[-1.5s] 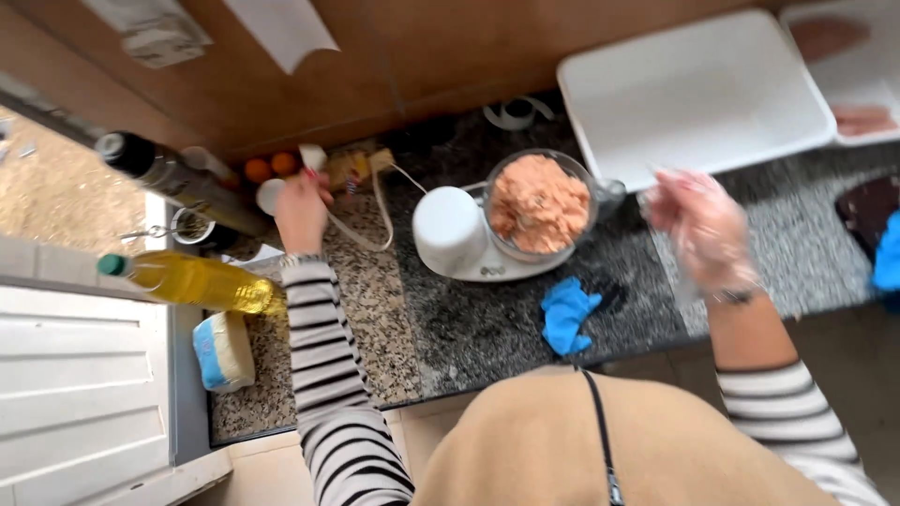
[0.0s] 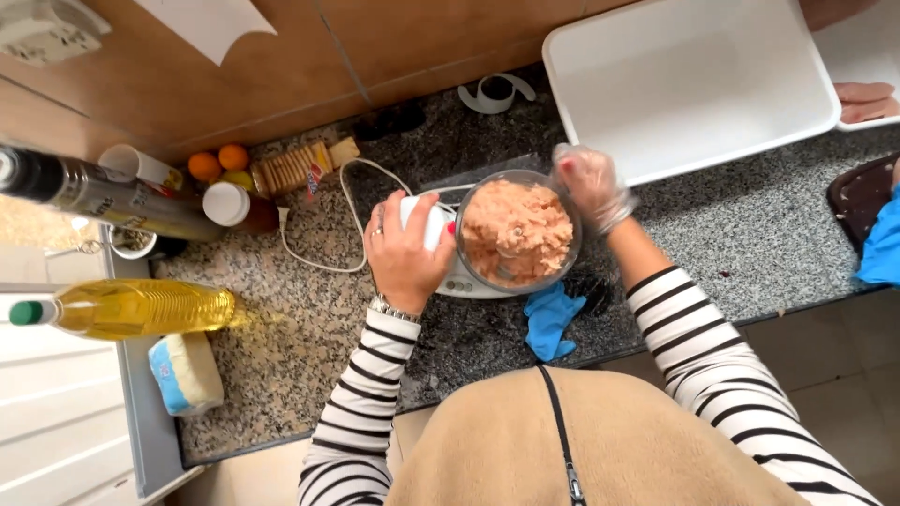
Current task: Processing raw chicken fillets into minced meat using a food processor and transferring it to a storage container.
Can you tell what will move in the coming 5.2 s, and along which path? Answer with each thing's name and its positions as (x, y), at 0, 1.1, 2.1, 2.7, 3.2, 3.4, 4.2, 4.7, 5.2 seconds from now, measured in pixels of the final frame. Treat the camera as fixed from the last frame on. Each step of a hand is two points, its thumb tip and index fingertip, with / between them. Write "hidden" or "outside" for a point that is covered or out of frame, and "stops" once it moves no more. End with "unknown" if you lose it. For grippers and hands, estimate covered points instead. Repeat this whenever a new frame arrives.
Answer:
clear food processor bowl: (517, 232) (549, 218) (757, 60) (663, 61) (689, 57) (700, 55) outside outside (754, 102)
food processor blade with white hub: hidden (528, 230) hidden hidden hidden hidden hidden hidden (748, 101)
minced chicken: (516, 228) (545, 206) (734, 75) (651, 83) (681, 69) (689, 71) (746, 12) (669, 68) (669, 68)
left hand: (443, 227)/(429, 194) (433, 230)/(432, 196) (434, 216)/(422, 190) (432, 207)/(414, 179) (433, 212)/(414, 183) (435, 212)/(415, 184) (431, 209)/(409, 184) (433, 213)/(403, 184) (565, 216)/(552, 183)
right hand: (573, 155)/(563, 172) (622, 181)/(625, 195) (722, 74)/(741, 39) (628, 67)/(636, 57) (628, 86)/(639, 73) (620, 93)/(632, 80) (673, 83)/(687, 59) (708, 27)/(728, 5) (783, 175)/(812, 166)

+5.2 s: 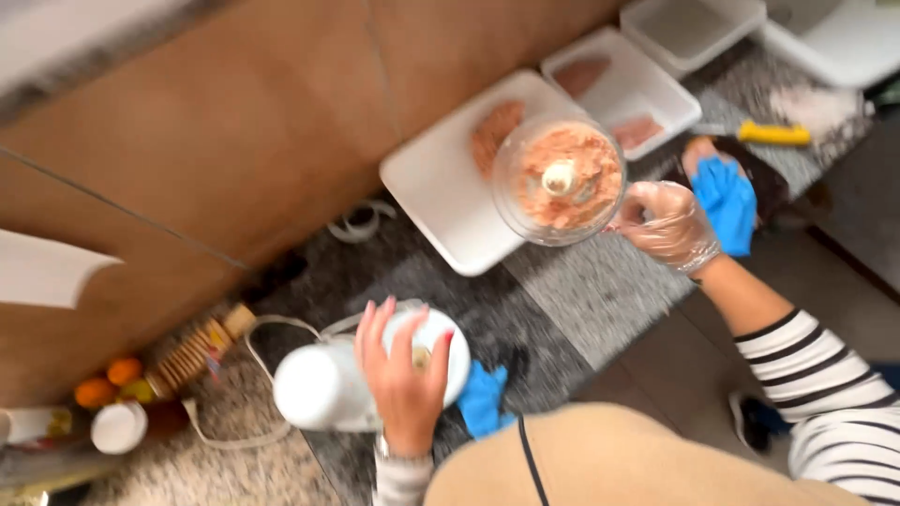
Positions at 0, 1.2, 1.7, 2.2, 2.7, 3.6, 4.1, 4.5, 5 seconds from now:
clear food processor bowl: (560, 180) (562, 308) (566, 310) (567, 310) (561, 311) (573, 318) stops
food processor blade with white hub: (558, 177) (552, 317) (552, 315) (552, 313) (552, 311) (511, 161) (494, 172) (499, 158) (493, 168)
left hand: (445, 334)/(420, 313) (551, 363)/(515, 278) (552, 370)/(516, 283) (555, 372)/(514, 284) (551, 373)/(514, 284) (495, 290)/(470, 242) (470, 222)/(457, 192) (462, 236)/(449, 208) (467, 233)/(452, 209)
right hand: (611, 224)/(626, 211) (570, 336)/(564, 306) (561, 339)/(540, 314) (559, 321)/(554, 302) (583, 317)/(574, 304) (510, 177)/(534, 127) (507, 174)/(509, 151) (510, 173)/(517, 136) (517, 177)/(505, 153)

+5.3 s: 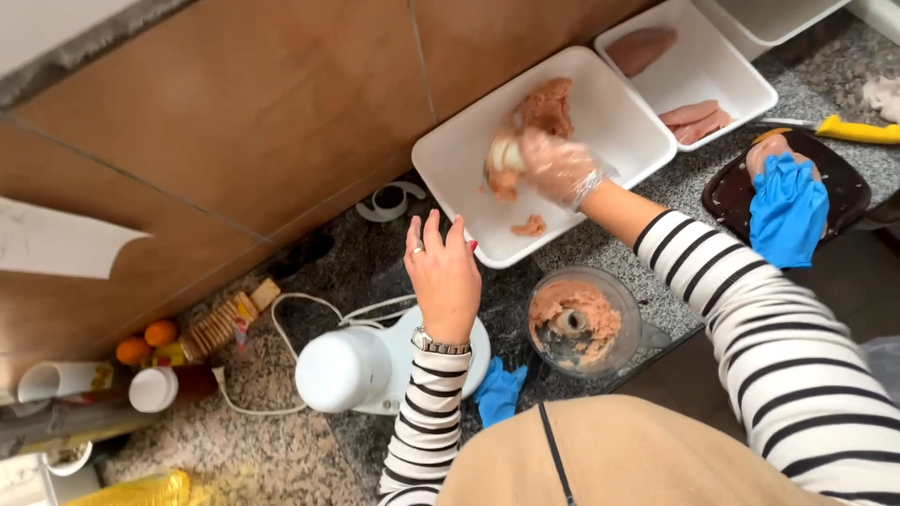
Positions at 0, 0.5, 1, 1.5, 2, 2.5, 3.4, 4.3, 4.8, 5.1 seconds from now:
food processor blade with white hub: (508, 156) (492, 167) (482, 155) (482, 167) (472, 153) (470, 183) (491, 184) (493, 204) (523, 181) (521, 180)
left hand: (470, 240)/(458, 214) (466, 282)/(457, 251) (476, 293)/(466, 259) (479, 292)/(464, 257) (481, 292)/(460, 257) (455, 266)/(434, 239) (473, 250)/(451, 223) (504, 203)/(480, 200) (524, 195)/(509, 178) (530, 196)/(514, 176)
right hand: (524, 163)/(533, 135) (502, 192)/(501, 156) (493, 155)/(491, 159) (486, 174)/(484, 181) (496, 175)/(497, 151) (501, 153)/(514, 151) (492, 184)/(508, 172) (583, 176)/(570, 172) (540, 182)/(529, 163) (536, 181)/(525, 165)

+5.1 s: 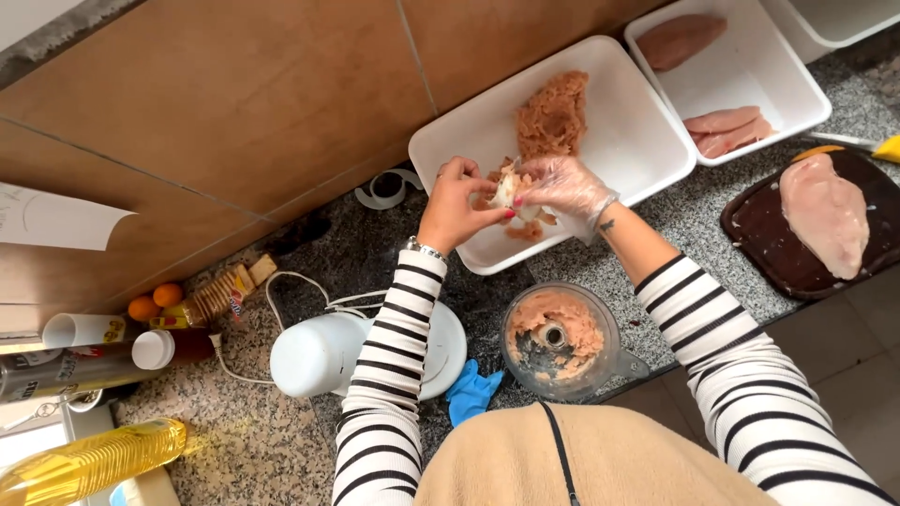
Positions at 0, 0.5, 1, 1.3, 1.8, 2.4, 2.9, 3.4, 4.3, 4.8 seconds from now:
food processor blade with white hub: (508, 190) (509, 205) (505, 159) (513, 155) (521, 159) (500, 165) (510, 153) (511, 146) (498, 138) (500, 131)
left hand: (507, 213)/(493, 190) (495, 216)/(487, 192) (485, 173)/(483, 169) (495, 163)/(494, 166) (499, 171)/(501, 178) (471, 166)/(490, 166) (480, 161)/(490, 159) (483, 151)/(497, 152) (479, 162)/(502, 152) (494, 159)/(503, 158)
right hand: (519, 196)/(514, 175) (518, 184)/(518, 177) (545, 199)/(547, 177) (544, 166)/(530, 157) (529, 197)/(506, 180) (558, 182)/(544, 168) (536, 194)/(521, 158) (550, 197)/(532, 179) (510, 197)/(512, 156) (519, 201)/(525, 156)

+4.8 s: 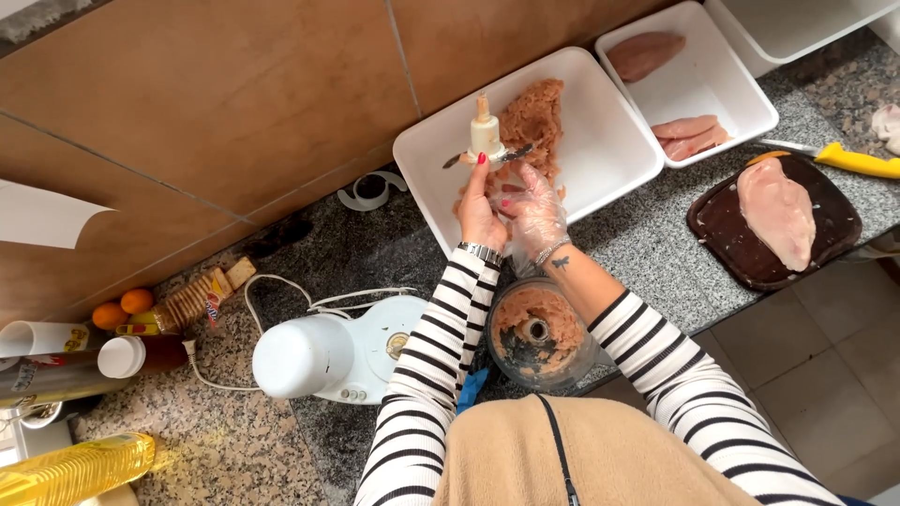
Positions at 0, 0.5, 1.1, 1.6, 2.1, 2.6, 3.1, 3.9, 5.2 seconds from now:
food processor blade with white hub: (485, 136) (482, 146) (482, 182) (496, 196) (496, 187) (497, 189) (493, 183) (455, 184) (593, 304)
left hand: (481, 162)/(489, 162) (472, 163)/(479, 164) (482, 207)/(475, 190) (483, 207)/(486, 198) (489, 206)/(484, 194) (498, 214)/(489, 193) (493, 207)/(482, 190) (462, 199)/(440, 189) (511, 327)/(485, 291)
right hand: (505, 203)/(510, 160) (517, 207)/(508, 186) (561, 177)/(550, 174) (511, 186)/(494, 174) (535, 203)/(534, 202) (538, 192)/(531, 167) (526, 191)/(519, 159) (532, 216)/(531, 210) (602, 284)/(612, 282)

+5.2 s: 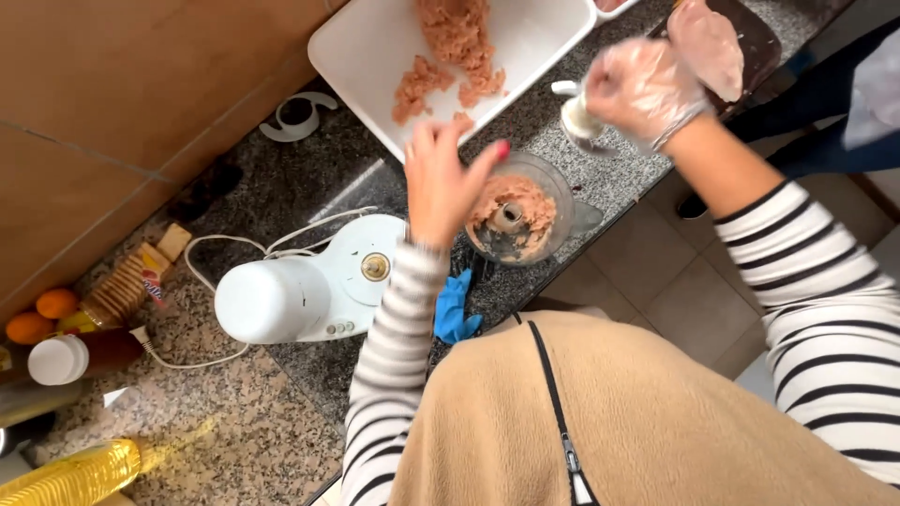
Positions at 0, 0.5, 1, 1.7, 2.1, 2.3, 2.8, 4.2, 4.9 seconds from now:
clear food processor bowl: (517, 209) (517, 209) (523, 205) (523, 205) (529, 203) (528, 201) (533, 205) (397, 101) (417, 72)
food processor blade with white hub: (581, 115) (566, 141) (569, 136) (573, 128) stops
left hand: (507, 149)/(470, 125) (628, 262)/(585, 224) (616, 260)/(589, 218) (527, 267)/(504, 277) (520, 263)/(500, 272) (518, 265)/(501, 273) (529, 273)/(515, 283) (419, 176)/(413, 184) (420, 138)/(408, 158)
right hand: (585, 91)/(594, 88) (578, 129)/(576, 126) (560, 153)/(545, 142) (531, 207)/(491, 198) (526, 249)/(545, 228) (514, 234)/(528, 230) (539, 224)/(520, 238) outside outside

